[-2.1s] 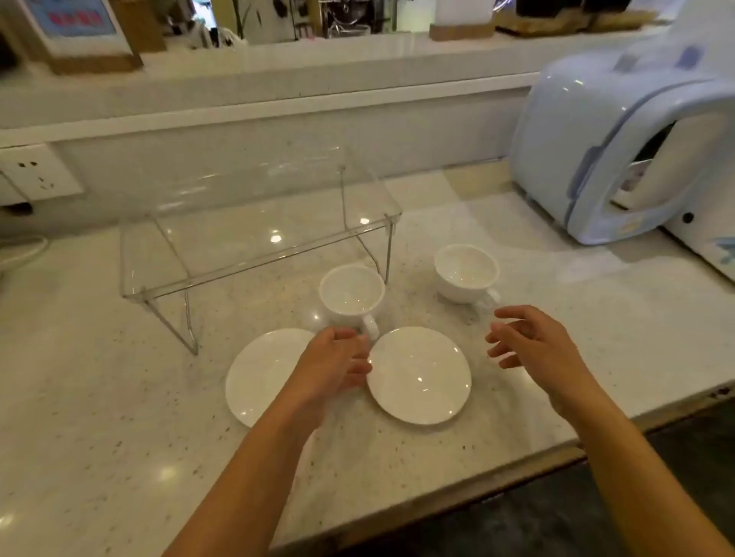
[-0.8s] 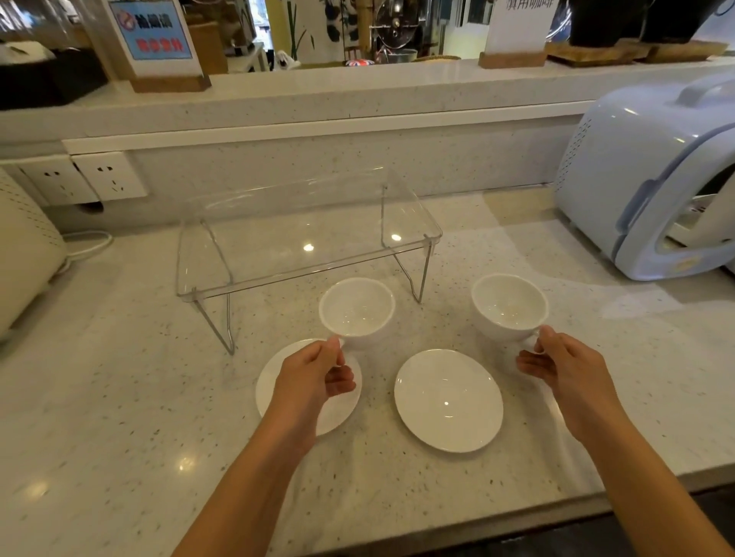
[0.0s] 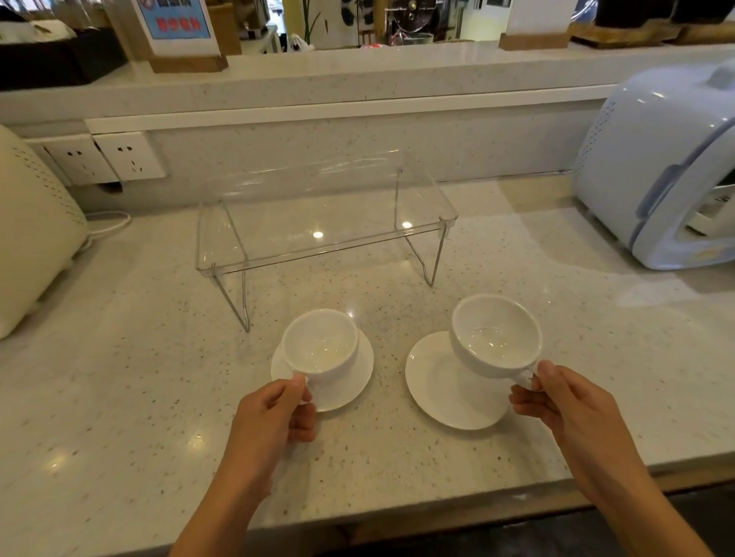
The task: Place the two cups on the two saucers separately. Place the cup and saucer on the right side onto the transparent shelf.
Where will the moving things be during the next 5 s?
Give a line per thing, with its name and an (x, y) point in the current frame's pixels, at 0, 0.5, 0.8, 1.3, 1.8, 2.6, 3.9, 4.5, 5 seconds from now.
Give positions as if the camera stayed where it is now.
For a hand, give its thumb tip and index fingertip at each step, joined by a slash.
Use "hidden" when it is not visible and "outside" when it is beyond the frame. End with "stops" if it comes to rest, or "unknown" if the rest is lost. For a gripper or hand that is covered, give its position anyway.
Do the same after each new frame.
white cup: (495, 336) (473, 361) (467, 362) (467, 362) (467, 362) (467, 371) (304, 175) (296, 187) (288, 180)
white saucer: (458, 380) (458, 380) (458, 380) (458, 380) (458, 380) (460, 392) (307, 203) (302, 212) (291, 204)
left hand: (297, 372)/(314, 397) (300, 377)/(312, 388) (300, 378)/(312, 388) (297, 372)/(292, 367) (436, 354)/(405, 340) (437, 364)/(428, 372) (269, 162)/(268, 175) (259, 171)/(260, 184) (237, 185)/(242, 197)
right hand: (546, 366)/(517, 376) (514, 385)/(499, 414) (497, 389)/(486, 409) (511, 392)/(497, 405) (529, 361)/(522, 362) (506, 370)/(490, 382) (335, 164)/(335, 184) (319, 169)/(328, 195) (353, 183)/(350, 200)

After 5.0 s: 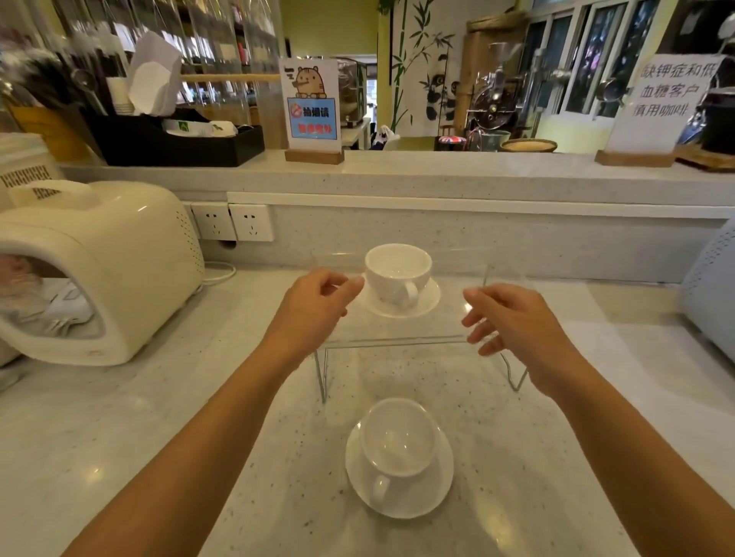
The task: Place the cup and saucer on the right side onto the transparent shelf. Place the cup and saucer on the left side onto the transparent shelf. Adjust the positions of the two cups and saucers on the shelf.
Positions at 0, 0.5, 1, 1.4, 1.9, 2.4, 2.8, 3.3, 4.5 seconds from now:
white cup: (399, 441) (399, 441) (402, 449) (449, 441) (528, 307) (494, 268) (484, 270) stops
white saucer: (400, 466) (400, 466) (402, 474) (446, 461) (521, 329) (497, 292) (487, 293) (489, 295) (477, 295)
left hand: (360, 274)/(358, 282) (362, 411)/(355, 423) (380, 439)/(372, 450) (419, 432)/(403, 441) (494, 299)/(482, 319) (463, 255)/(458, 283) (456, 256)/(440, 276) (460, 257)/(443, 282) (372, 442)/(347, 399)
right hand: (466, 287)/(457, 299) (443, 443)/(453, 455) (432, 449)/(432, 464) (486, 438)/(478, 440) (569, 298)/(552, 310) (525, 256)/(521, 273) (514, 263)/(507, 274) (511, 255)/(514, 277) (465, 295)/(457, 299)

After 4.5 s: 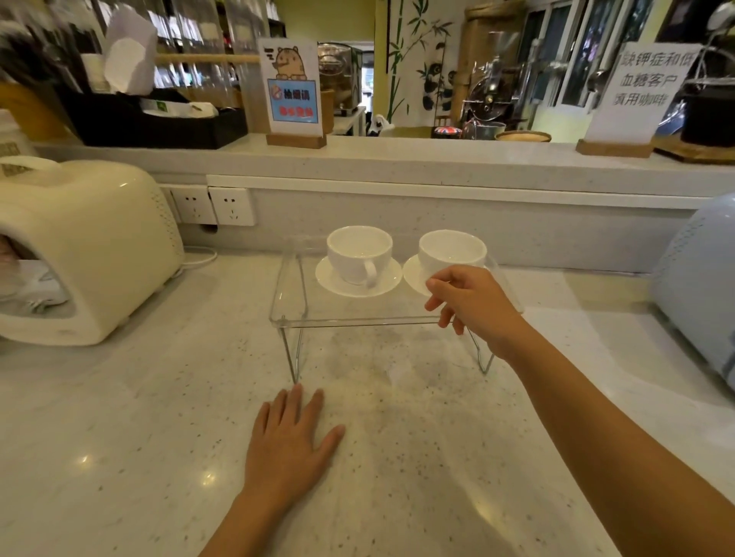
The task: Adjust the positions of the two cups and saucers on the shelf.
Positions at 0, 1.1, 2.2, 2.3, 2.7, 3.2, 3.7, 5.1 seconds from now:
white cup: (451, 253) (451, 253) (451, 253) (451, 253) (451, 253) (447, 259) (433, 253) (436, 254)
white cup: (359, 254) (356, 255) (326, 254) stops
white saucer: (443, 277) (443, 277) (443, 277) (443, 277) (443, 277) (441, 277) (427, 272) (433, 273)
white saucer: (358, 274) (350, 274) (327, 274) stops
right hand: (429, 277)/(423, 283) (374, 292)/(377, 281) (368, 260)/(366, 264) (394, 257)/(390, 266) (499, 274)/(489, 274) (477, 294)/(485, 288) (461, 287)/(468, 281) (478, 273)/(476, 281)

